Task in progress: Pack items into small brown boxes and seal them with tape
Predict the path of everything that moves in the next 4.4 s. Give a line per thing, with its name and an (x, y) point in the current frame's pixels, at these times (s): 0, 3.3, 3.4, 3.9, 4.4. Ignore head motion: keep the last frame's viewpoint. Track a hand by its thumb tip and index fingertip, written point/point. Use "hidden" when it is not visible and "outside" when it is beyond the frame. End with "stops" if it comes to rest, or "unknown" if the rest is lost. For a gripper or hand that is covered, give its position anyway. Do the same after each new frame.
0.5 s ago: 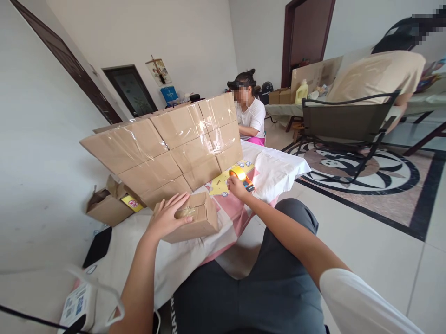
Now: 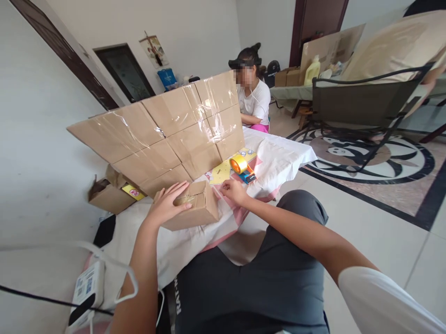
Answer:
small brown cardboard box: (193, 206) (170, 223) (174, 213) (168, 198) (160, 201)
left hand: (189, 202)/(188, 184) (146, 260)/(141, 249) (155, 249)/(151, 236) (122, 210)/(112, 208) (137, 186)/(128, 190)
right hand: (221, 190)/(221, 191) (201, 216)/(189, 188) (196, 211)/(188, 180) (188, 200)/(190, 168) (192, 211)/(187, 171)

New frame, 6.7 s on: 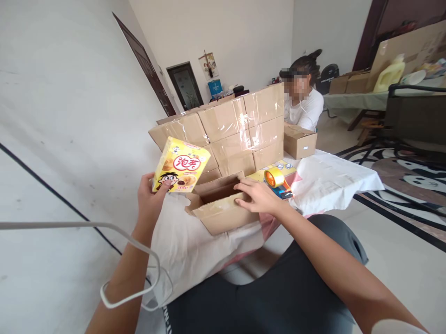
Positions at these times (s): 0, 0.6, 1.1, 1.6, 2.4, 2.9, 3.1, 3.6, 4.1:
yellow snack box: (181, 166) hidden hidden (223, 204) (223, 204) hidden hidden hidden hidden
left hand: (169, 181)/(159, 176) (211, 197)/(215, 194) (216, 201)/(217, 193) (215, 209)/(222, 211) (200, 207)/(178, 195) (204, 208)/(201, 199) (207, 208)/(192, 192) (230, 216)/(221, 199) (221, 207)/(213, 194)
right hand: (236, 201)/(234, 193) (248, 189)/(250, 185) (249, 185)/(248, 174) (254, 178)/(251, 174) (248, 182)/(238, 179) (251, 179)/(243, 175) (245, 190)/(239, 175) (257, 172)/(258, 167) (267, 181)/(278, 168)

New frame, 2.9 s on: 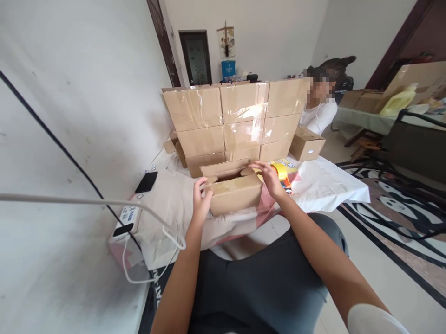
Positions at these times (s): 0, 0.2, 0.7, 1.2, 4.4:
small brown cardboard box: (233, 188) (231, 188) (231, 188) (225, 181) (226, 186)
left hand: (209, 187)/(205, 177) (211, 187)/(198, 169) (233, 199)/(227, 182) (225, 189)/(219, 175) (226, 232)/(221, 222)
right hand: (262, 168)/(254, 163) (252, 178)/(249, 162) (266, 163)/(268, 158) (271, 175)/(283, 164) (279, 169)/(280, 170)

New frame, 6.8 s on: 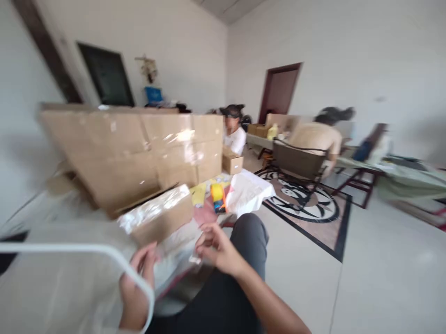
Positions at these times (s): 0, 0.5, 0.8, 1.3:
piece of clear tape: (195, 259) (181, 217) (144, 192) (141, 205)
left hand: (147, 247)/(152, 242) (131, 214)/(119, 198) (132, 215)/(124, 199) (132, 214)/(129, 200)
right hand: (198, 255)/(202, 235) (181, 219)/(187, 190) (152, 198)/(155, 193) (134, 205)/(139, 195)

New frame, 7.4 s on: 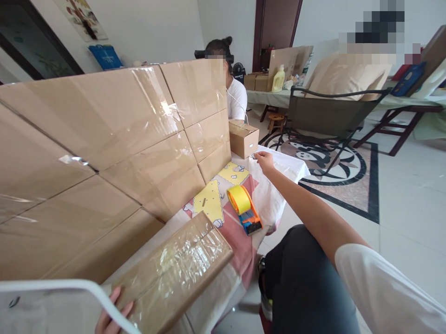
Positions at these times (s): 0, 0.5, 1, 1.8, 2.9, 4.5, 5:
small brown cardboard box: hidden (171, 278) (172, 279) (173, 279) (180, 278) (176, 288) (176, 288)
small white label sticker: (255, 161) (237, 168) (227, 212) (228, 247) (225, 244) hidden hidden
right hand: (254, 156)/(253, 157) (236, 167)/(237, 167) (223, 213)/(225, 212) (223, 252)/(228, 242) (220, 246)/(224, 237) (216, 237)/(216, 242) (217, 235)/(220, 246)

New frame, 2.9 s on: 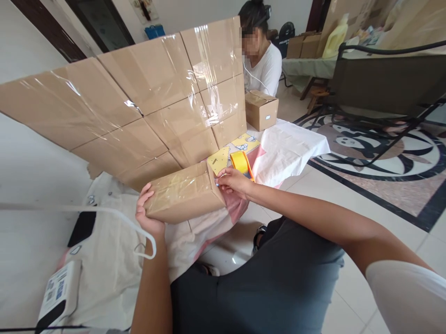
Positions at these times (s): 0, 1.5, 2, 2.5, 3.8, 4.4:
small brown cardboard box: (185, 193) (181, 196) (181, 196) (181, 196) hidden (167, 192)
small white label sticker: (217, 181) hidden hidden hidden hidden (183, 175)
right hand: (213, 180)/(218, 176) (213, 176)/(213, 181) (213, 175)/(214, 183) (216, 174)/(220, 188) (222, 171)/(219, 166) (206, 205)/(204, 166)

